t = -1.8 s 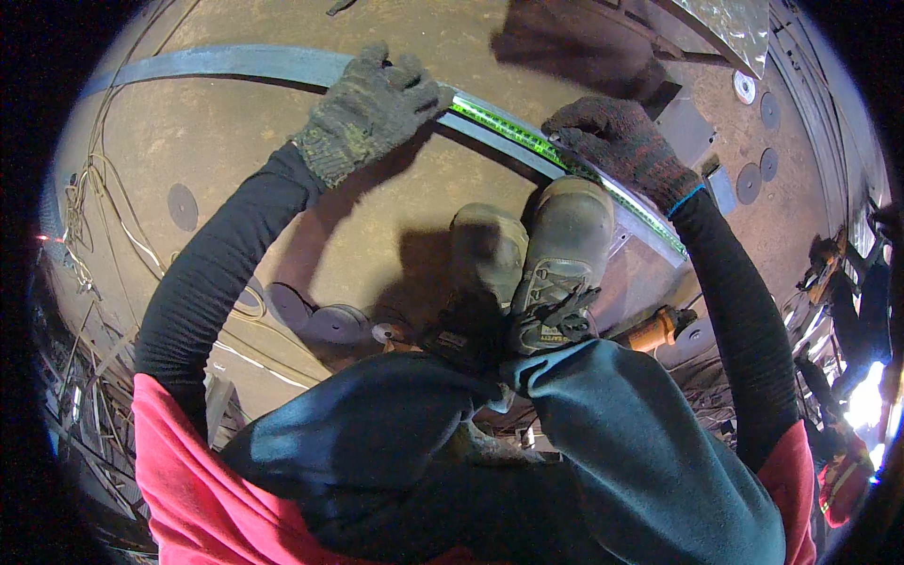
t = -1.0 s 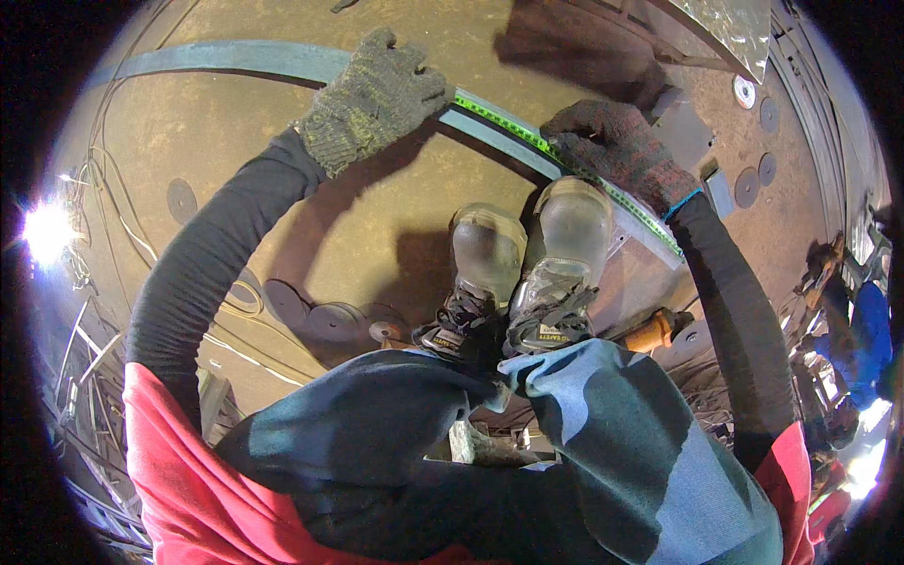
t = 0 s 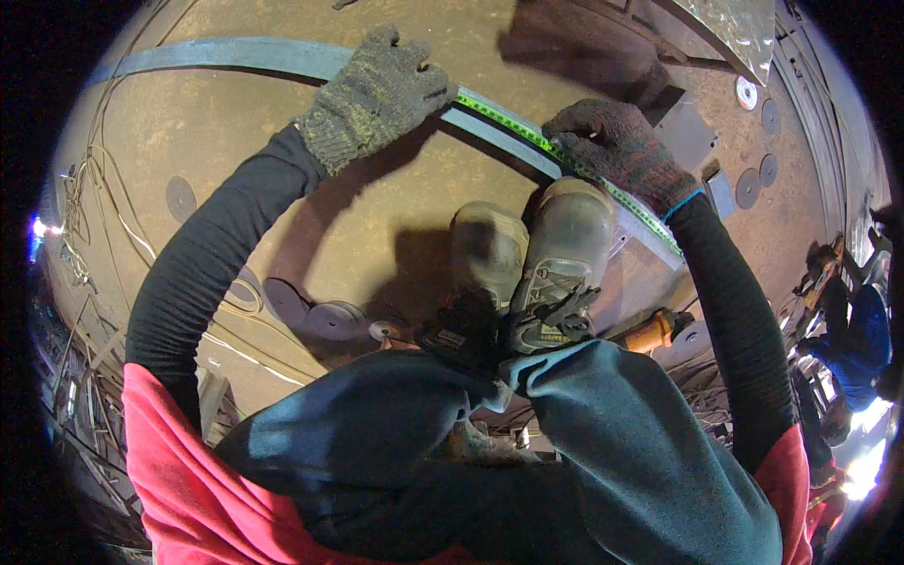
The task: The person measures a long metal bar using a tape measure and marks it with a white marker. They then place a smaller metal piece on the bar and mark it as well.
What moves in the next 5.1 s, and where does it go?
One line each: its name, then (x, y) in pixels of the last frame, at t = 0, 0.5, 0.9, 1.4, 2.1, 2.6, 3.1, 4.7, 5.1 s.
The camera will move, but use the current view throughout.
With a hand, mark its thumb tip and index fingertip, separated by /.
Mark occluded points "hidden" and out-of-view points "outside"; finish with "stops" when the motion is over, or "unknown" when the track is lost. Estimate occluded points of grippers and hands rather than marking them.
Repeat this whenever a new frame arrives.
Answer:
tape measure with green blade: (508, 121) (505, 122) (523, 131) (536, 134) (508, 116) (460, 99) (441, 89) stops
white chalk marker: hidden hidden hidden (714, 206) (579, 121) (488, 87) (482, 91) stops
left hand: (423, 101)/(441, 90) (419, 103)/(440, 92) (420, 103)/(439, 91) (416, 98)/(437, 89) (385, 82)/(400, 70) (361, 101)/(376, 80) (342, 80)/(358, 65) (358, 91)/(354, 81) (362, 77)/(363, 73)
right hand: (566, 142)/(558, 134) (564, 142)/(557, 131) (648, 132)/(641, 121) (729, 213)/(719, 193) (571, 92)/(563, 76) (502, 85)/(496, 80) (495, 89)/(491, 79) (492, 94)/(481, 87) (495, 93)/(485, 86)

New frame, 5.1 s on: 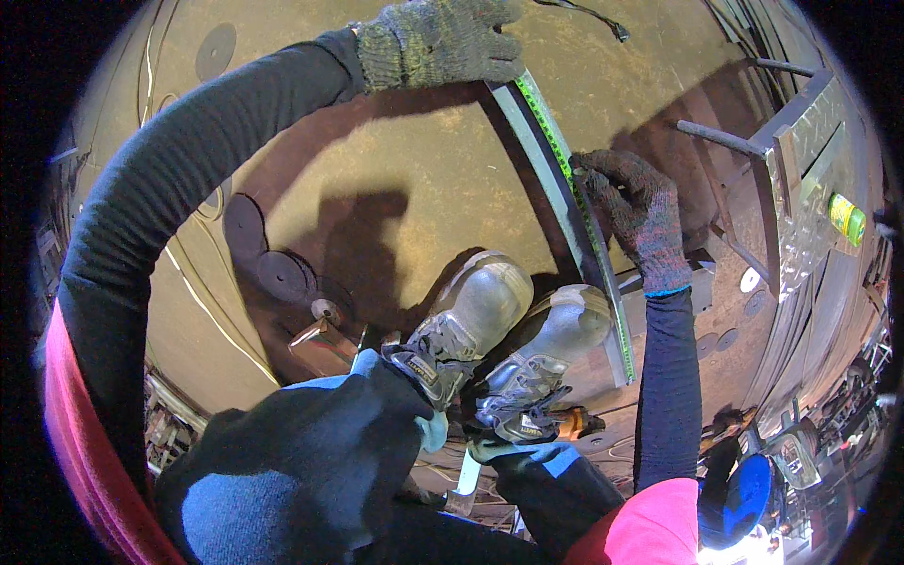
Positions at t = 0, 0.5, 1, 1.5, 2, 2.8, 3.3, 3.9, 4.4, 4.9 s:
tape measure with green blade: (551, 140) (551, 141) (551, 139) (550, 138) (550, 139) (558, 157) (547, 142) (535, 115) stops
white chalk marker: (578, 171) (576, 169) (575, 170) (576, 170) hidden hidden (576, 117) (546, 87) stops
left hand: (492, 72)/(495, 70) (490, 71)/(498, 68) (486, 74)/(493, 70) (486, 75)/(493, 71) (488, 68)/(499, 65) (486, 74)/(495, 66) (466, 58)/(482, 49) (467, 40)/(470, 33) (470, 38)/(474, 30) (475, 38)/(480, 30)
right hand: (590, 177)/(583, 164) (589, 177)/(583, 163) (587, 179)/(580, 162) (585, 182)/(580, 161) (591, 176)/(582, 159) (620, 174)/(612, 153) (590, 127)/(585, 111) (560, 88)/(557, 82) (559, 97)/(555, 92) (559, 96)/(550, 88)

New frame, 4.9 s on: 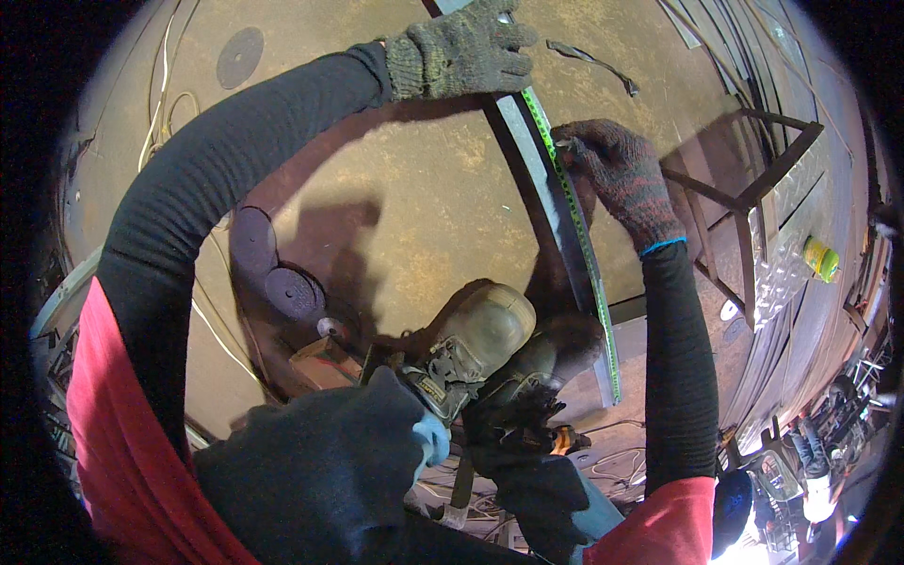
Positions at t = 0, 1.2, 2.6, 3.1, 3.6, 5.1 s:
right hand: (572, 147)/(564, 137) (568, 140)/(560, 133) (613, 154)/(611, 150) (567, 142)/(562, 132) (563, 142)/(561, 128) (631, 177)/(624, 160)

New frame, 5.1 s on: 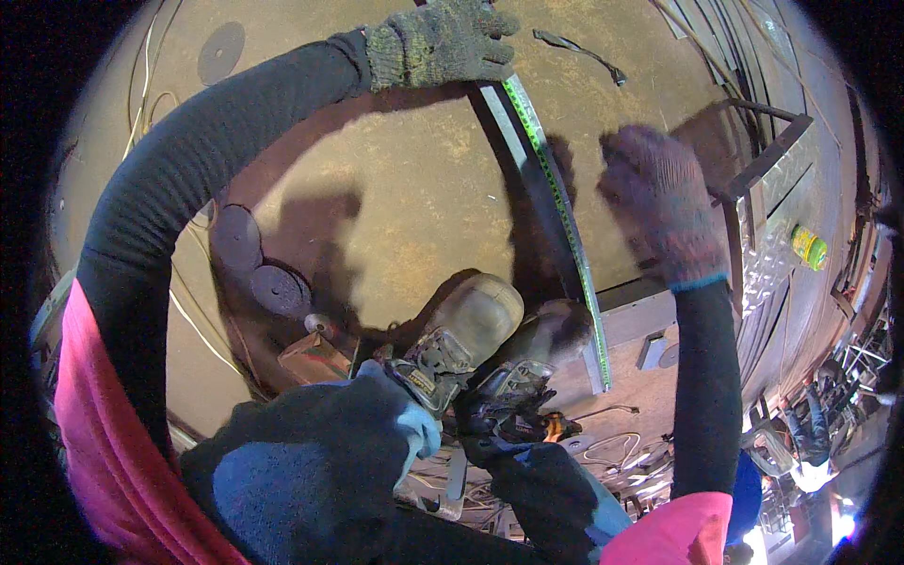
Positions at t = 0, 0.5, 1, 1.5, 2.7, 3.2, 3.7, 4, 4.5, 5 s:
tape measure with green blade: (542, 155) (548, 199) (533, 208) (529, 210) (718, 185) (766, 218) stops
white chalk marker: hidden hidden hidden hidden (513, 348) (537, 343) (623, 411) (640, 449) (565, 390) (619, 441)
small steel try square: (786, 196) (786, 196) (786, 196) (786, 196) (786, 196) (786, 196) (745, 205) (686, 294) (618, 340) (651, 374)
left hand: (482, 78)/(489, 73) (465, 66)/(502, 67) (441, 47)/(484, 52) (432, 40)/(484, 50) (706, 225)/(718, 185) (715, 183)/(745, 165) (659, 227)/(677, 196) (598, 324)/(619, 307) (552, 345)/(560, 337) (591, 391)/(604, 377)
right hand: (617, 166)/(610, 149) (594, 464)/(596, 453) (551, 439)/(550, 433) (543, 436)/(538, 436) (522, 363)/(521, 348) (548, 350)/(542, 337) (625, 420)/(622, 397) (646, 455)/(642, 439) (567, 400)/(565, 384) (617, 453)/(621, 432)

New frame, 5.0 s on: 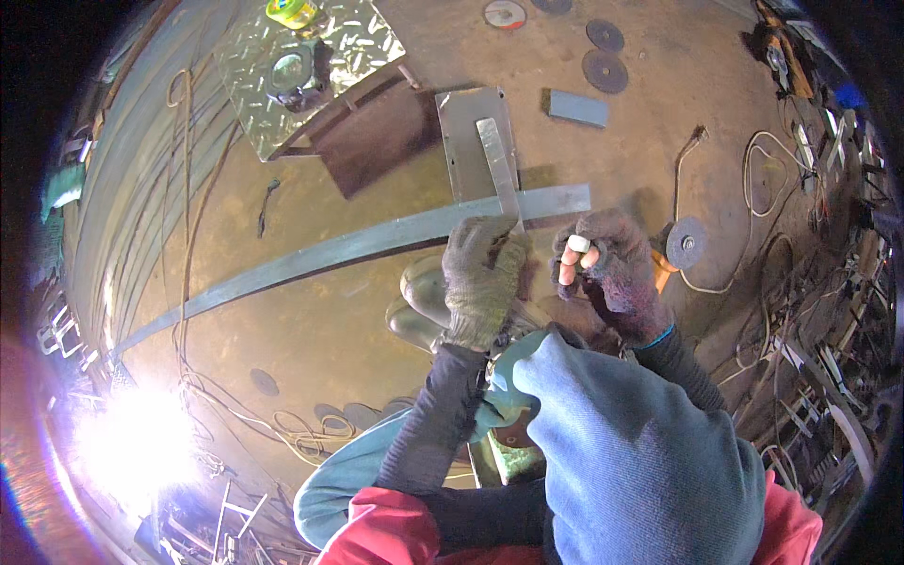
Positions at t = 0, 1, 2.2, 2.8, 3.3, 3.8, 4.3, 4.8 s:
white chalk marker: (578, 244) (642, 248) (571, 214) (553, 210) (553, 216) stops
left hand: (521, 245)/(512, 224) (623, 296)/(611, 256) (515, 251)/(507, 223) (515, 250)/(521, 223) (517, 241)/(522, 216) stops
right hand: (590, 257)/(573, 234) (610, 255)/(611, 248) (577, 223)/(573, 215) (561, 213)/(557, 211) (559, 219)/(556, 212) (562, 218)/(557, 209) (562, 219)/(556, 215) (561, 223)/(555, 218)

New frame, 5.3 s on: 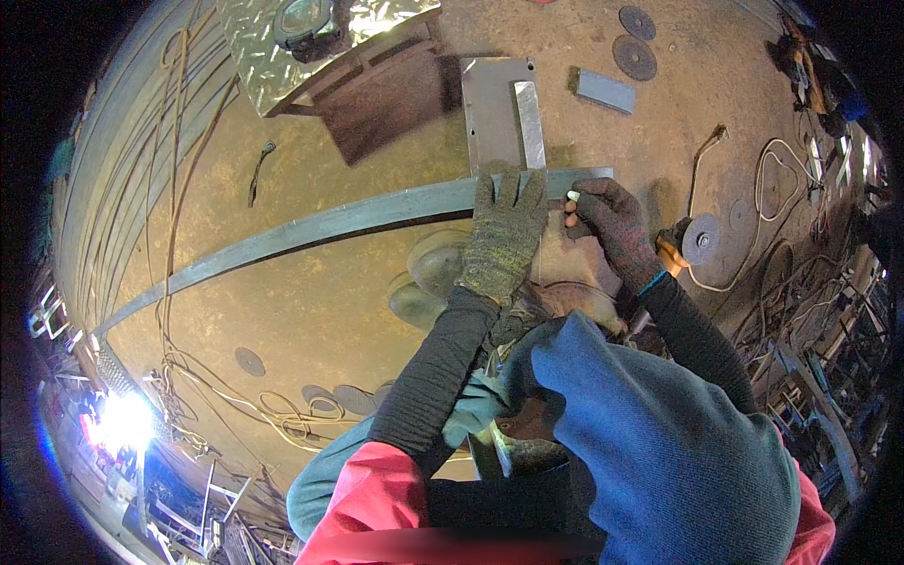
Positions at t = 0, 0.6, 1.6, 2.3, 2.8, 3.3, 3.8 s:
white chalk marker: (573, 195) (570, 183) (569, 179) (557, 173) (553, 170) (550, 170) hidden
right hand: (579, 198)/(574, 190) (580, 188)/(575, 180) (577, 185)/(573, 178) (562, 179)/(566, 178) (557, 176)/(561, 174) (556, 178)/(558, 176) (568, 255)/(574, 251)

